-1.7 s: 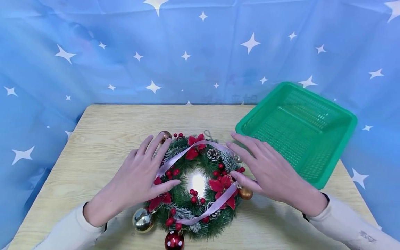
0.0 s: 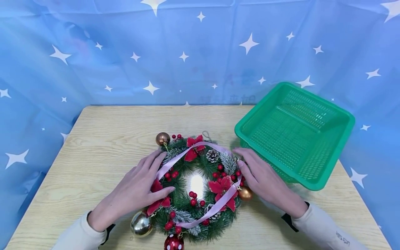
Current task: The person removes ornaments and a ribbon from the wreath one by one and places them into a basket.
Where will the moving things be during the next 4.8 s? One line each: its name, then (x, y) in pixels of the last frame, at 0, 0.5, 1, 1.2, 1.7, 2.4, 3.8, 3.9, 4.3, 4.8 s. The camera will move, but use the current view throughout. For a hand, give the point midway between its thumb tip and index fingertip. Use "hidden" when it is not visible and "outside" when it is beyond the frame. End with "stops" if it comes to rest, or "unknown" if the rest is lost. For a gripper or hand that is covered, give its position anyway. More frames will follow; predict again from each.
tiny pale gold ornament: hidden (238, 160) (240, 159) (240, 159) (240, 158) (243, 152) (270, 139) (272, 138) (278, 137) (281, 135)
right hand: (241, 157) (241, 157) (240, 160) (240, 160) (242, 158) (246, 152) (273, 139) (276, 138) (282, 137) (285, 135)

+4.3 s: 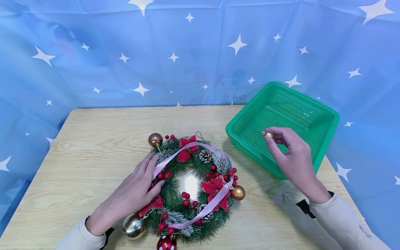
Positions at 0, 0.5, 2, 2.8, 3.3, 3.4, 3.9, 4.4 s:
tiny pale gold ornament: (268, 135) (271, 134) (265, 150) (266, 152) stops
right hand: (272, 135) (274, 133) (266, 151) (266, 156) (268, 150) (268, 145) (258, 150) (232, 176)

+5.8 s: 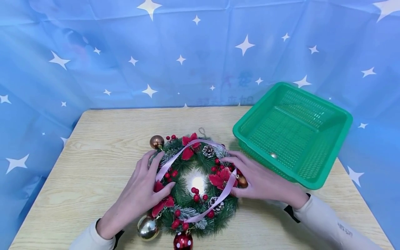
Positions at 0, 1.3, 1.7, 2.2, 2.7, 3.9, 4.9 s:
orange-gold ball ornament: (242, 181) (244, 178) (245, 176) (246, 172) (245, 164) (260, 144) (275, 138)
right hand: (230, 175) (246, 175) (247, 179) (248, 176) (247, 167) (263, 147) (277, 138)

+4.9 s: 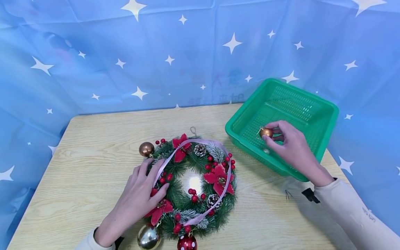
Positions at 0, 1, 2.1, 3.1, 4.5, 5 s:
orange-gold ball ornament: (266, 133) (272, 142) (270, 148) stops
red polka-dot ball ornament: (187, 244) (187, 244) (187, 244) (187, 244) (194, 242) (200, 240)
right hand: (269, 134) (273, 145) (272, 136) (241, 157) (226, 163) (226, 158)

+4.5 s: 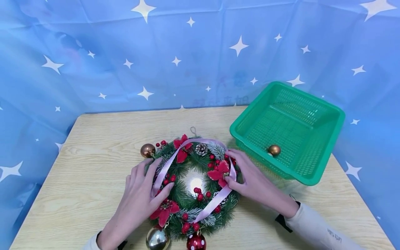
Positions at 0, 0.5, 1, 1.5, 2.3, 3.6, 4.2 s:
red polka-dot ball ornament: (196, 243) (203, 240) (205, 240) (206, 240) (212, 239) (223, 228) (231, 222)
left hand: (172, 171) (174, 173) (176, 174) (176, 175) (175, 177) (181, 182) (184, 185)
right hand: (230, 165) (230, 160) (230, 159) (229, 173) (225, 172) (232, 167) (230, 170)

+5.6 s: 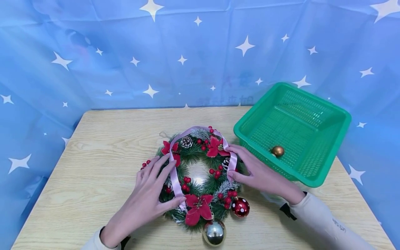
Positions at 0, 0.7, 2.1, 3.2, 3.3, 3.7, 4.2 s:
red polka-dot ball ornament: (241, 208) (241, 206) (242, 201) (247, 192) (248, 190) (251, 183) (251, 171)
right hand: (232, 160) (238, 160) (246, 196) (249, 195) (250, 194) (253, 186) (255, 174)

